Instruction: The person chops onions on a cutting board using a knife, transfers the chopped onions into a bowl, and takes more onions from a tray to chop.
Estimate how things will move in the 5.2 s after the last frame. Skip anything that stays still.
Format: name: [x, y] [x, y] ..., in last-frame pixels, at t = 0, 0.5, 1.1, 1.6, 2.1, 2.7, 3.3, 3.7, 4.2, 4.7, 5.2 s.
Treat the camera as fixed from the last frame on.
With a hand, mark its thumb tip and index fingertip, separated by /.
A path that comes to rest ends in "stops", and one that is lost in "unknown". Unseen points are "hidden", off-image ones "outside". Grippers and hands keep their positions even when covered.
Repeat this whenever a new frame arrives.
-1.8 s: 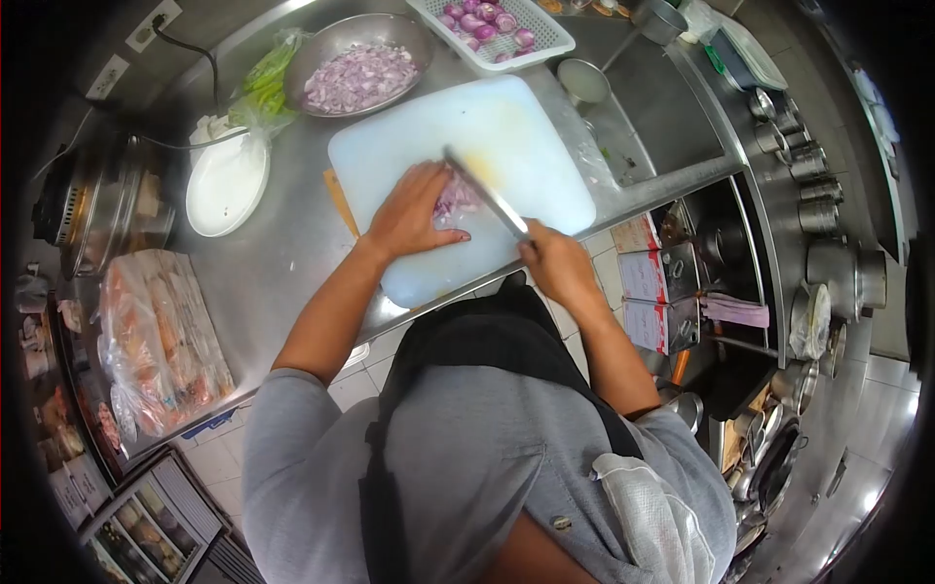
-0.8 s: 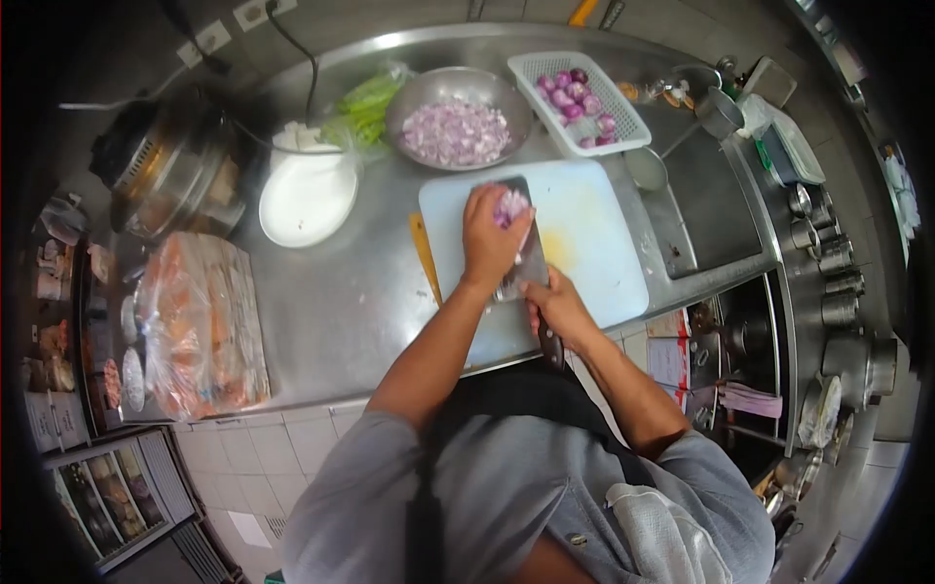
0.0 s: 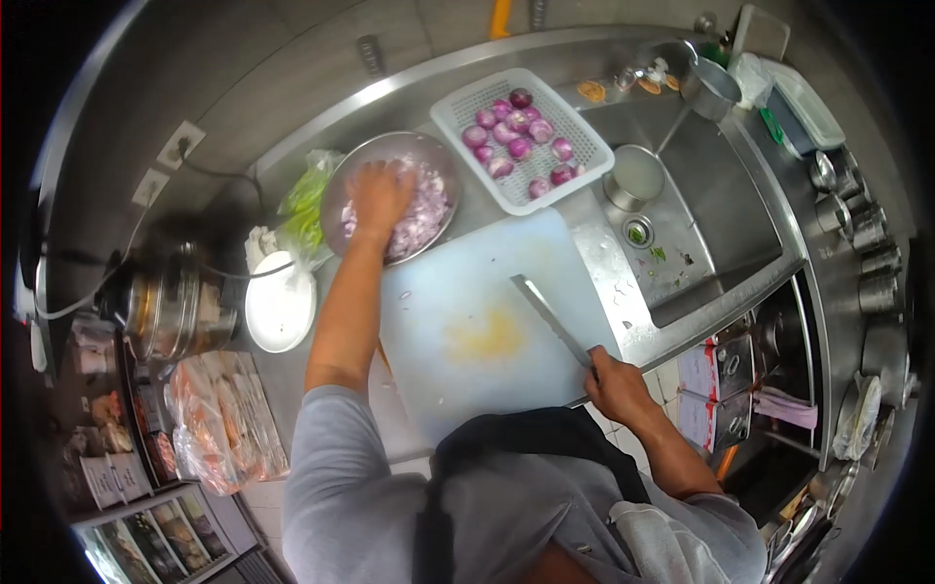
steel cleaver: [555, 321] [542, 323] [540, 317] [427, 413] [512, 314] [477, 362] [441, 380] [469, 353] [470, 374] [472, 380] [465, 387]
peeled red onion: [520, 149] [522, 148] [481, 180] [311, 419] [423, 387] [421, 370] [424, 372] [433, 357] [432, 364] [432, 366] [427, 373]
left hand: [414, 183]/[398, 155] [527, 152]/[522, 131] [491, 218]/[484, 180] [328, 438]/[304, 421] [443, 400]/[411, 393] [416, 383]/[405, 375] [420, 383]/[413, 378] [439, 368]/[424, 356] [430, 372]/[423, 364] [425, 372]/[420, 367] [425, 382]/[423, 379]
right hand: [591, 374]/[594, 360] [593, 366]/[592, 356] [581, 346]/[582, 332] [480, 411]/[473, 400] [557, 330]/[551, 316] [530, 386]/[535, 372] [501, 394]/[498, 381] [520, 362]/[517, 349] [528, 382]/[521, 367] [527, 387]/[521, 377] [517, 400]/[513, 388]

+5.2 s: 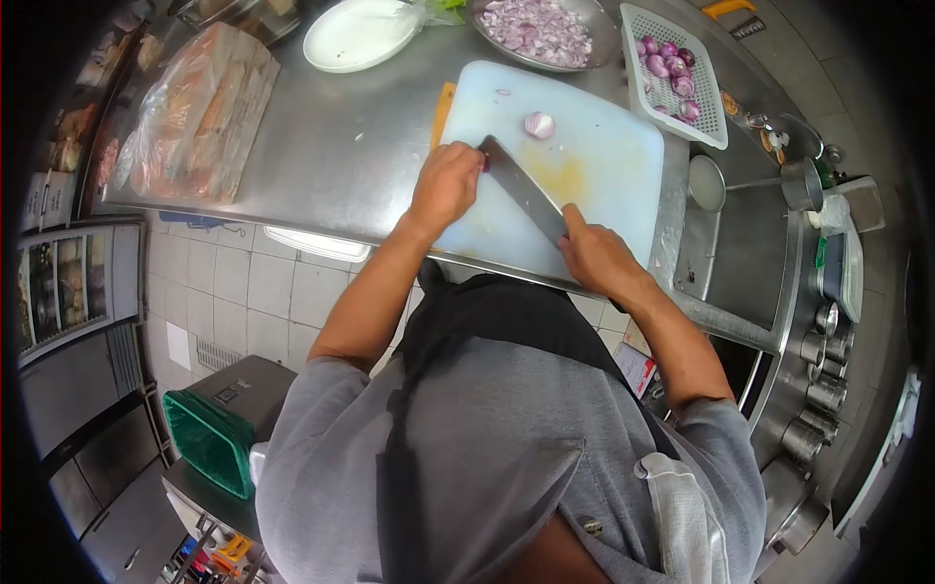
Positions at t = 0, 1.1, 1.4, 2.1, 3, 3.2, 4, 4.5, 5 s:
steel cleaver: [526, 193] [544, 182] [534, 181] [546, 190] [550, 196] [545, 198] [593, 199] [515, 228] [534, 177]
peeled red onion: [481, 164] [501, 165] [500, 169] [497, 169] [508, 174] [506, 174] [538, 170] [513, 162] [527, 159]
red onion half: [539, 126] [539, 126] [539, 126] [539, 126] [539, 126] [539, 126] [539, 126] [543, 124] [588, 84]
left hand: [479, 167]/[482, 162] [496, 166]/[498, 159] [493, 170]/[495, 164] [487, 174]/[494, 164] [502, 172]/[504, 169] [502, 176]/[505, 173] [540, 169]/[541, 162] [561, 119]/[572, 93] [616, 102]/[608, 79]
right hand: [568, 237]/[572, 224] [581, 229]/[588, 216] [569, 236]/[576, 221] [583, 244]/[592, 224] [580, 244]/[589, 228] [577, 246]/[586, 232] [615, 257]/[623, 237] [569, 277]/[560, 261] [569, 224]/[562, 203]

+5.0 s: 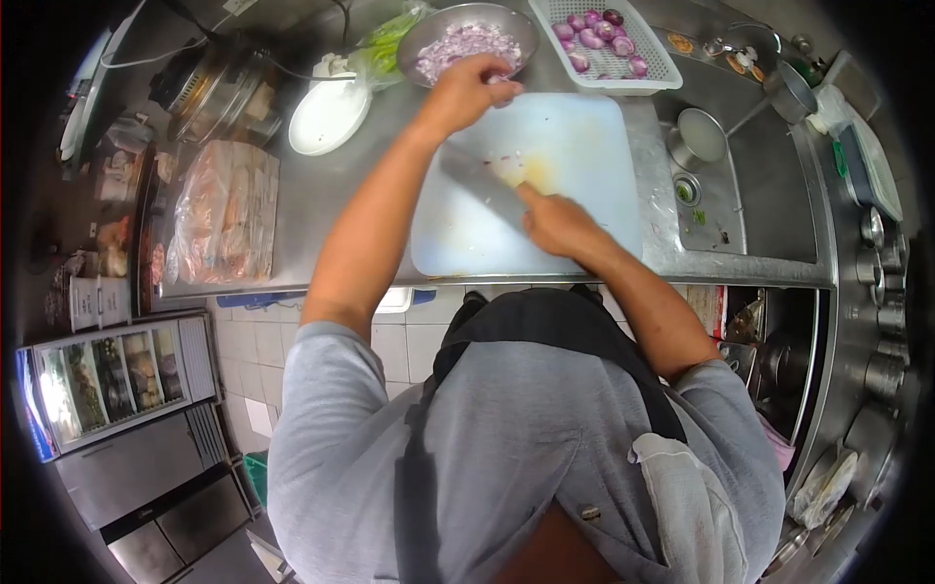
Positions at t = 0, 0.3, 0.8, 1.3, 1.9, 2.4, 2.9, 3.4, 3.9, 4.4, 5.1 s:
steel cleaver: [486, 187] [500, 193] [510, 195] [482, 187] [482, 199] [477, 197] [514, 201] [492, 184] [486, 189] [484, 191] [513, 178]
red onion half: [500, 88] [418, 163] [445, 196] [454, 189] [448, 195] [447, 197] [452, 192] [463, 188] [460, 194] [459, 196] [463, 188]
left hand: [518, 91]/[508, 74] [431, 165]/[415, 161] [453, 199]/[443, 191] [449, 187]/[447, 179] [445, 193]/[443, 188] [444, 198]/[442, 195] [452, 196]/[449, 179] [458, 189]/[458, 182] [458, 193]/[454, 187] [456, 194]/[453, 190] [455, 193]/[463, 170]
right hand: [532, 218]/[523, 201] [557, 226]/[549, 213] [558, 224]/[560, 206] [550, 216]/[541, 202] [536, 222]/[537, 211] [530, 224]/[530, 212] [563, 236]/[564, 224] [546, 214]/[545, 202] [535, 223]/[537, 209] [534, 226]/[537, 209] [557, 213]/[560, 195]

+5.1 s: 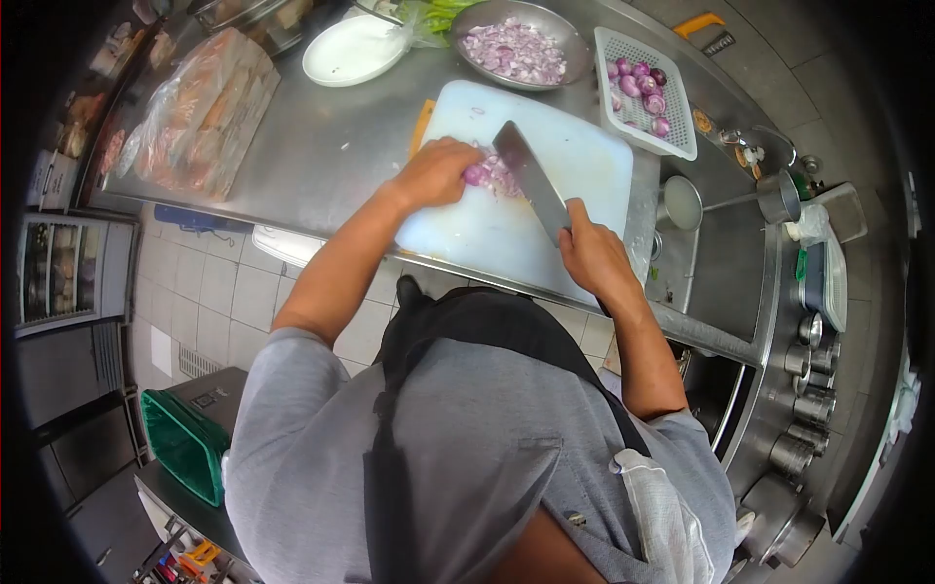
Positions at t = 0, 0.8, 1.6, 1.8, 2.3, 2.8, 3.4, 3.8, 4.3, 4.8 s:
steel cleaver: [535, 184] [507, 199] [542, 212] [520, 232] [550, 158] [573, 192] [509, 179] [494, 147] [602, 108] [609, 222]
peeled red onion: [500, 175] [500, 175] [511, 174] [514, 178] [495, 172] [495, 171] [500, 162] [487, 113] [543, 37] hidden
left hand: [463, 176]/[481, 156] [473, 185]/[477, 178] [526, 203]/[499, 150] [536, 170]/[502, 117] [475, 197]/[437, 131] [485, 185]/[491, 120] [523, 183]/[502, 131] [510, 116]/[492, 97] [551, 38]/[545, 19] [575, 88]/[579, 60]
right hand: [564, 231]/[573, 216] [542, 243]/[549, 233] [597, 236]/[578, 224] [585, 242]/[566, 234] [595, 192]/[583, 175] [585, 233]/[586, 235] [496, 213]/[500, 222] [483, 180]/[487, 182] [603, 145]/[602, 150] [612, 283]/[618, 279]

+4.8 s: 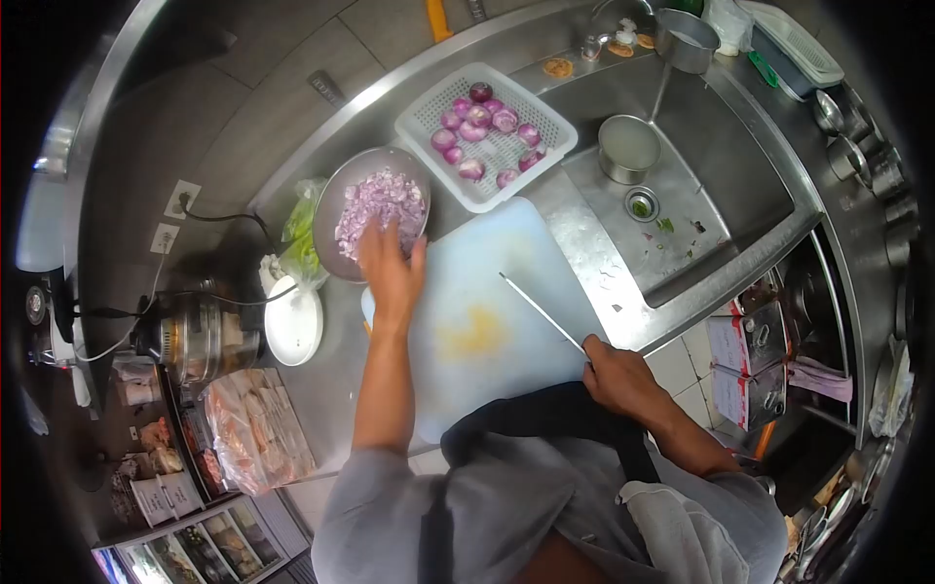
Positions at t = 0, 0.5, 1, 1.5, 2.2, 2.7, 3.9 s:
steel cleaver: [546, 315] [555, 314] [494, 326] [451, 359] [465, 342] [463, 349] [448, 365]
peeled red onion: [470, 169] [479, 171] [426, 362] [423, 363] [425, 347] [419, 363] [421, 366]
left hand: [416, 238]/[392, 214] [489, 162]/[480, 140] [439, 370]/[416, 350] [430, 370]/[418, 360] [436, 361]/[430, 346] [414, 368]/[411, 357] [420, 370]/[417, 367]
right hand: [589, 366]/[594, 354] [597, 369]/[599, 360] [543, 373]/[548, 356] [506, 383]/[507, 368] [508, 356]/[508, 337] [516, 361]/[514, 348] [503, 367]/[499, 358]

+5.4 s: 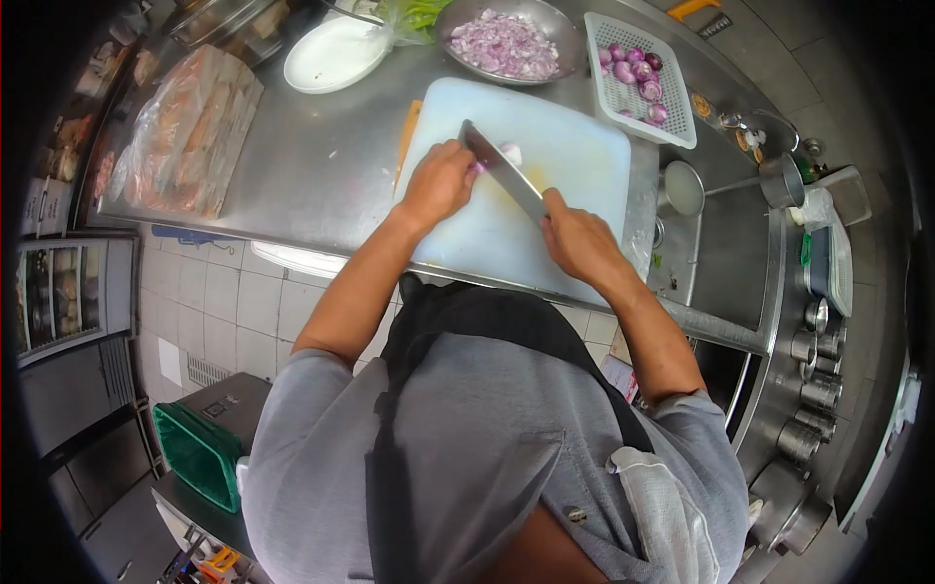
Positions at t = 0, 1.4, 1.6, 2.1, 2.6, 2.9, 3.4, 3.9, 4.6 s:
steel cleaver: [507, 174] [494, 188] [495, 194] [512, 185] [502, 189] [497, 194] [498, 200] [537, 206] [453, 247]
peeled red onion: [475, 168] [461, 180] [460, 181] [475, 173] [465, 178] [466, 177] [476, 174] [487, 172] [486, 174]
red onion half: [510, 155] [510, 155] [510, 155] [510, 155] [510, 155] [510, 155] [510, 155] [510, 155] [532, 132]
left hand: [470, 174]/[472, 164] [457, 177]/[458, 172] [458, 179]/[458, 174] [464, 182]/[470, 170] [464, 180]/[464, 174] [462, 179]/[464, 173] [457, 182]/[459, 178] [506, 192]/[481, 134] [532, 143]/[536, 127]
right hand: [548, 224]/[551, 214] [534, 230]/[539, 212] [532, 235]/[536, 217] [551, 239]/[555, 225] [541, 242]/[544, 232] [538, 242]/[543, 230] [534, 243]/[536, 226] [592, 242]/[568, 222] [494, 270]/[484, 254]

